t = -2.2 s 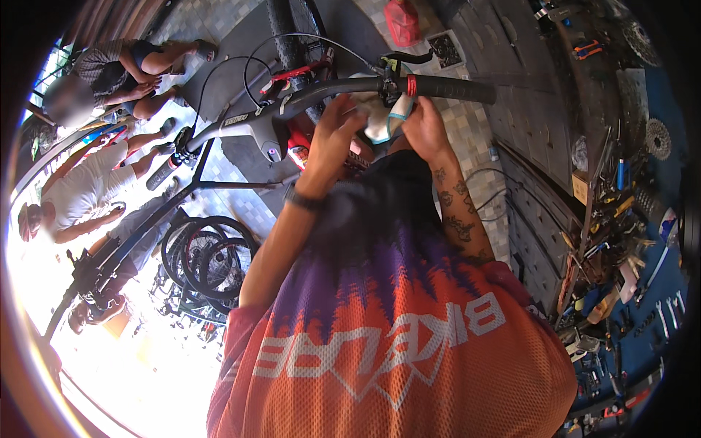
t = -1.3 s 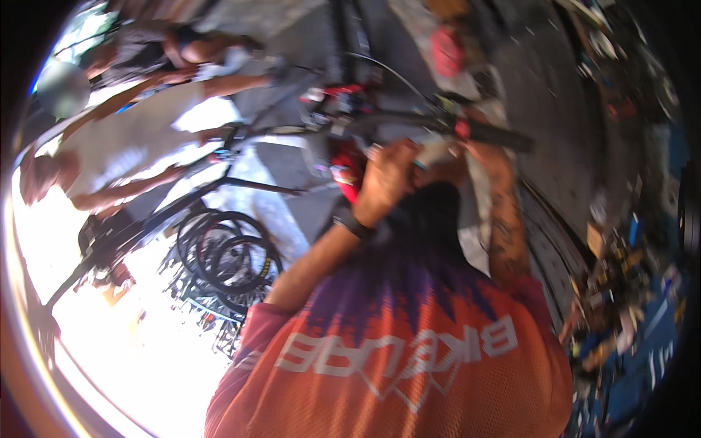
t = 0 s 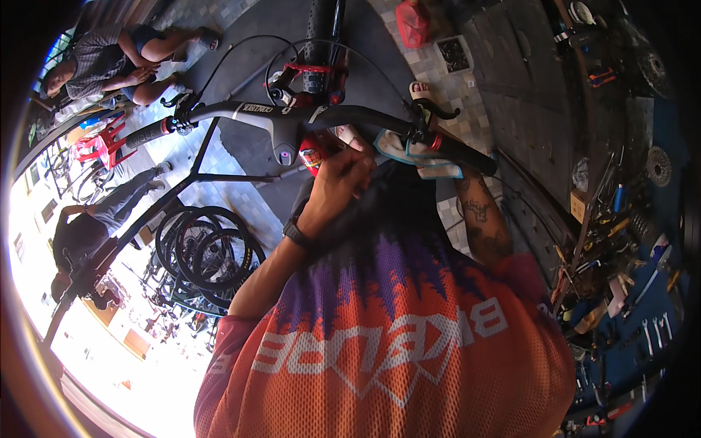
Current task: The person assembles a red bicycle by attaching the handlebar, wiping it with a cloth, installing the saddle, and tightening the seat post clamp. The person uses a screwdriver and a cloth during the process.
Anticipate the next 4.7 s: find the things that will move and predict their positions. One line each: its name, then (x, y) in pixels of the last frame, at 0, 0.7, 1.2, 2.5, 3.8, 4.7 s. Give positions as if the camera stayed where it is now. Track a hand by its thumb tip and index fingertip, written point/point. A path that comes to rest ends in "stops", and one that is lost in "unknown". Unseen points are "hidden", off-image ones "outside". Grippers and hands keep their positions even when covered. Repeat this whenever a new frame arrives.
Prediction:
red mountain bicycle: (315, 151) (313, 152) (328, 159) (292, 161) (367, 148) (312, 161)
white cloth with blue trim: (416, 155) (410, 154) (389, 155) (313, 86) (353, 88) (271, 161)
left hand: (367, 162)/(370, 168) (360, 161)/(367, 165) (310, 192)/(324, 200) (231, 190)/(245, 184) (329, 63)/(324, 59) (256, 153)/(267, 140)
right hand: (449, 122)/(414, 116) (414, 129)/(400, 119) (364, 155)/(356, 144) (283, 87)/(295, 70) (534, 110)/(533, 109) (485, 23)/(480, 12)

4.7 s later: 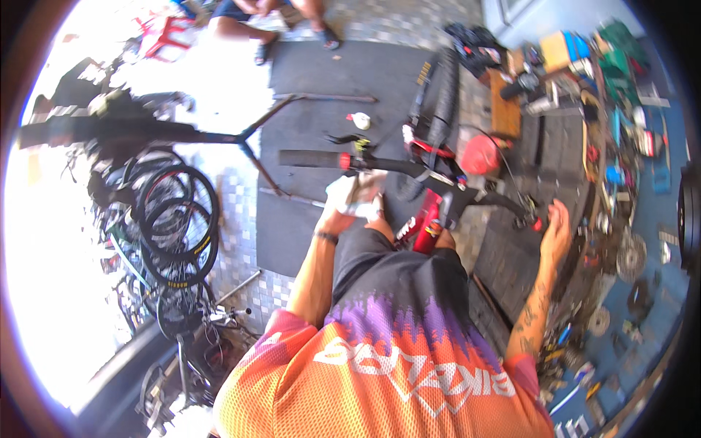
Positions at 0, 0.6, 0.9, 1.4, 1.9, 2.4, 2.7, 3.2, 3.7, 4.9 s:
red mountain bicycle: (428, 230) (446, 202) (446, 201) (457, 198) (444, 194) (391, 201) (364, 218) (362, 207) (369, 198) (442, 158)
white cloth with blue trim: (353, 194) (61, 167) (66, 162) (76, 160) stops
left hand: (357, 181)/(368, 177) (73, 172)/(67, 152) (59, 187)/(54, 169) (125, 229)/(118, 211) (370, 292)/(365, 287) (391, 326)/(386, 324) (400, 371)/(396, 365) outside (185, 429)/(167, 411) (152, 202)/(98, 188)
right hand: (557, 211)/(557, 201) (545, 215)/(551, 184) (545, 210)/(552, 187) (549, 204)/(555, 180) (556, 191)/(555, 168) (526, 144)/(524, 124) (497, 131)/(502, 120) (492, 122)/(497, 111) (504, 117)/(503, 97) (551, 112)/(556, 98)

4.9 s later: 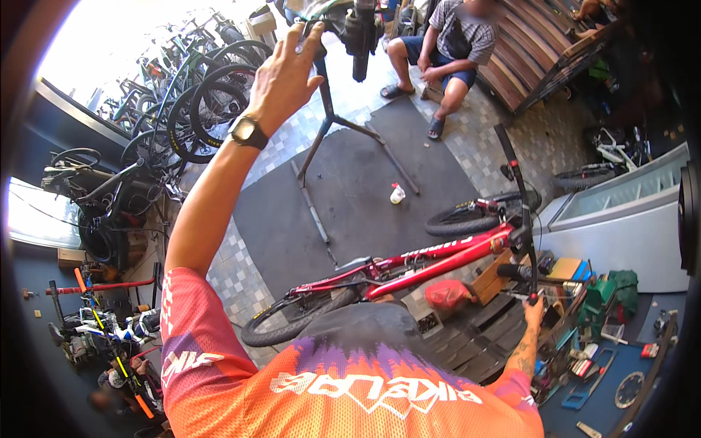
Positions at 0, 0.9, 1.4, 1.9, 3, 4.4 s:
red mountain bicycle: (422, 272) (418, 275) (418, 275) (418, 275) (418, 275) (406, 237)
black saddle with seatpost: (363, 27) outside outside outside (280, 101) (248, 321)
black repair stand clamp lever: (310, 31) (305, 14) (301, 34) (290, 38) hidden hidden
left hand: (315, 75)/(322, 28) (328, 20)/(311, 29) (295, 26)/(292, 39) (285, 28)/(287, 35) (242, 36)/outside (271, 320)/(265, 285)
right hand: (525, 300)/(536, 294) outside outside unknown

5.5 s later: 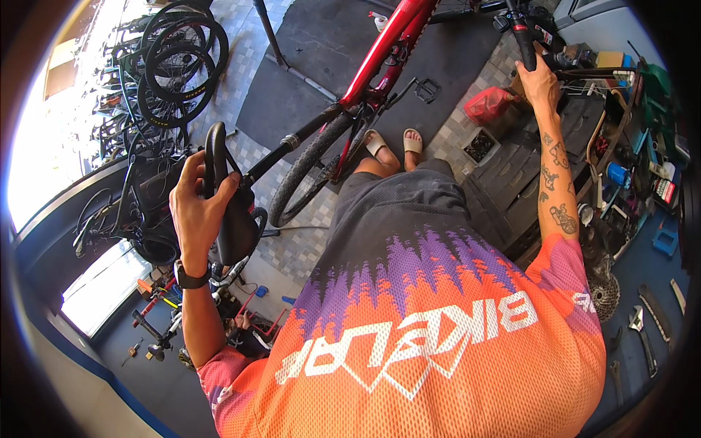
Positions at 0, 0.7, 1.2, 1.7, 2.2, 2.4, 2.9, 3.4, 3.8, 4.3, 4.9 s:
red mountain bicycle: (380, 53) (377, 57) (372, 60) (371, 65) (372, 66) (373, 64) (394, 62) (400, 65) (438, 94) (443, 103) (447, 108)
black saddle with seatpost: (230, 199) (227, 186) (232, 174) (238, 174) (262, 153) (264, 154) (279, 150) (300, 206) (334, 226) (345, 225) (346, 221)
left hand: (232, 177)/(212, 153) (235, 173)/(217, 137) (241, 181)/(236, 144) (250, 160)/(237, 125) (277, 139)/(261, 112) (278, 141)/(263, 111) (287, 161)/(275, 130) (337, 60)/(337, 57) (371, 96)/(371, 95) (378, 100)/(375, 97) (380, 98)/(377, 98)
right hand: (518, 61)/(528, 58) (515, 62)/(526, 58) (514, 62)/(526, 55) (513, 65)/(524, 61) (511, 63)/(527, 61) (508, 60)/(537, 50) (340, 132)/(327, 117) (339, 129)/(330, 122) (344, 134)/(336, 128) stops

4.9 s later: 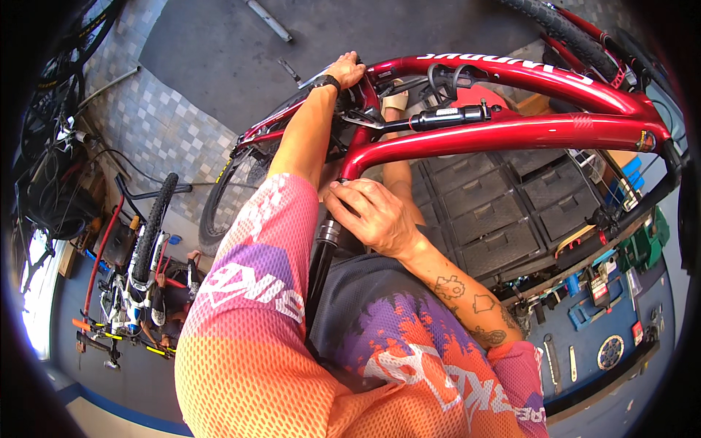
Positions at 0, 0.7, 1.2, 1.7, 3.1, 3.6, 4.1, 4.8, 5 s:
red mountain bicycle: (460, 139) (456, 145) (456, 147) (457, 131) (436, 143) (476, 143) (513, 166) (522, 156) (510, 179)
black saddle with seatpost: (317, 287) (318, 284) (318, 288) (296, 324) (274, 216) (257, 211) (342, 177) (309, 130) (286, 175)
left hand: (360, 64)/(353, 58) (361, 64)/(356, 54) (361, 65)/(356, 55) (307, 97)/(319, 83) (361, 191)/(353, 168) (366, 186)/(369, 170) (369, 203)/(372, 183) (386, 162)/(383, 142) (376, 191)/(378, 176)
right hand: (344, 210)/(333, 197) (345, 208)/(334, 195) (344, 210)/(335, 197) (344, 199)/(334, 186) (368, 164)/(359, 157) (371, 158)/(394, 159) (370, 165)/(382, 155) (424, 326)/(432, 336) (427, 316)/(437, 319)

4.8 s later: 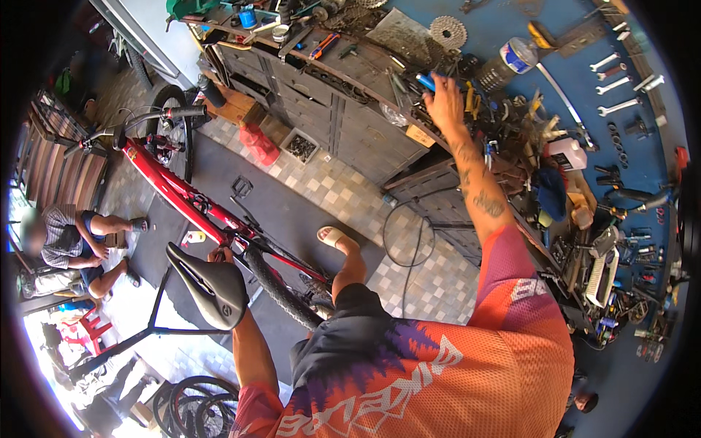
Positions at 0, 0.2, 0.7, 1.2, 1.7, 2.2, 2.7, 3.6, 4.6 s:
red mountain bicycle: (181, 197) (179, 209) (185, 218) (181, 210) (181, 211) (172, 206) (161, 225) (151, 256) (187, 273)
black saddle with seatpost: (211, 287) (213, 297) (216, 298) (215, 299) (222, 299) (244, 275) (227, 278) (217, 286) (227, 270)
small dark screwdriver tool: hidden hidden hidden hidden (403, 66) (395, 68) (224, 309) (193, 300) (226, 314)
left hand: (224, 247)/(221, 249) (227, 251)/(225, 251) (228, 257)/(222, 255) (227, 257)/(224, 256) (228, 256)/(225, 254) (237, 258)/(234, 255) (242, 252)/(240, 247) (200, 326)/(186, 308) (225, 316)/(223, 308)
right hand: (427, 93)/(434, 74) (430, 90)/(429, 75) (452, 75)/(464, 65) (441, 107)/(442, 93) (401, 85)/(407, 72) (383, 73)/(395, 62) (217, 316)/(229, 301) (206, 298)/(207, 287) (208, 279)/(210, 237)

